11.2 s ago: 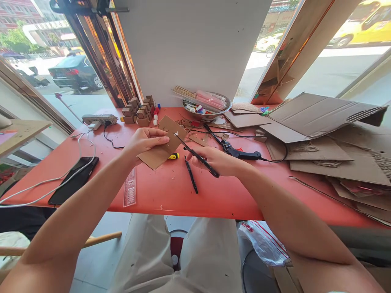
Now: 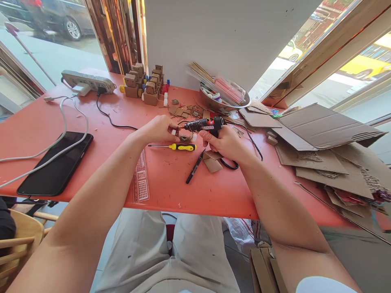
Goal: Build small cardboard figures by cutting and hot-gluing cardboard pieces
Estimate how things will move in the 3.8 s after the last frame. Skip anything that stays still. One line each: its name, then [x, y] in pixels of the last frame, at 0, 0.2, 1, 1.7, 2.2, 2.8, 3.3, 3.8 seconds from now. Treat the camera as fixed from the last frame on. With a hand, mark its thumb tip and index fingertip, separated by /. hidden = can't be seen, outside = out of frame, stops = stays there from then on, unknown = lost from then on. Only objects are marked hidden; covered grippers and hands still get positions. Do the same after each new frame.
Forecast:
hot glue gun: [206, 125] [206, 126] [207, 130] [222, 124] [218, 127] [218, 127] [220, 128] [222, 129]
right hand: [190, 129]/[206, 145] [191, 130]/[207, 146] [196, 137]/[208, 147] [209, 131]/[218, 140] [207, 133]/[218, 143] [208, 133]/[222, 142] [208, 134]/[213, 141] [209, 136]/[215, 144]

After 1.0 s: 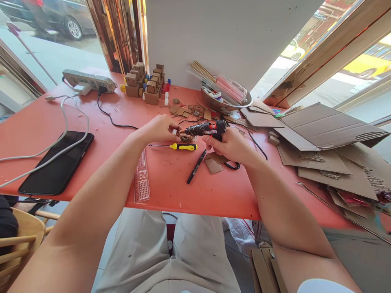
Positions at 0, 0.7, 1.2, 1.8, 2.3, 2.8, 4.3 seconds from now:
hot glue gun: [209, 129] [224, 123] [219, 127] [219, 127] [221, 128] [223, 129] [255, 140]
right hand: [197, 137]/[209, 146] [210, 131]/[220, 140] [209, 133]/[220, 142] [209, 133]/[223, 142] [210, 134]/[214, 141] [211, 136]/[216, 144] [247, 154]/[255, 145]

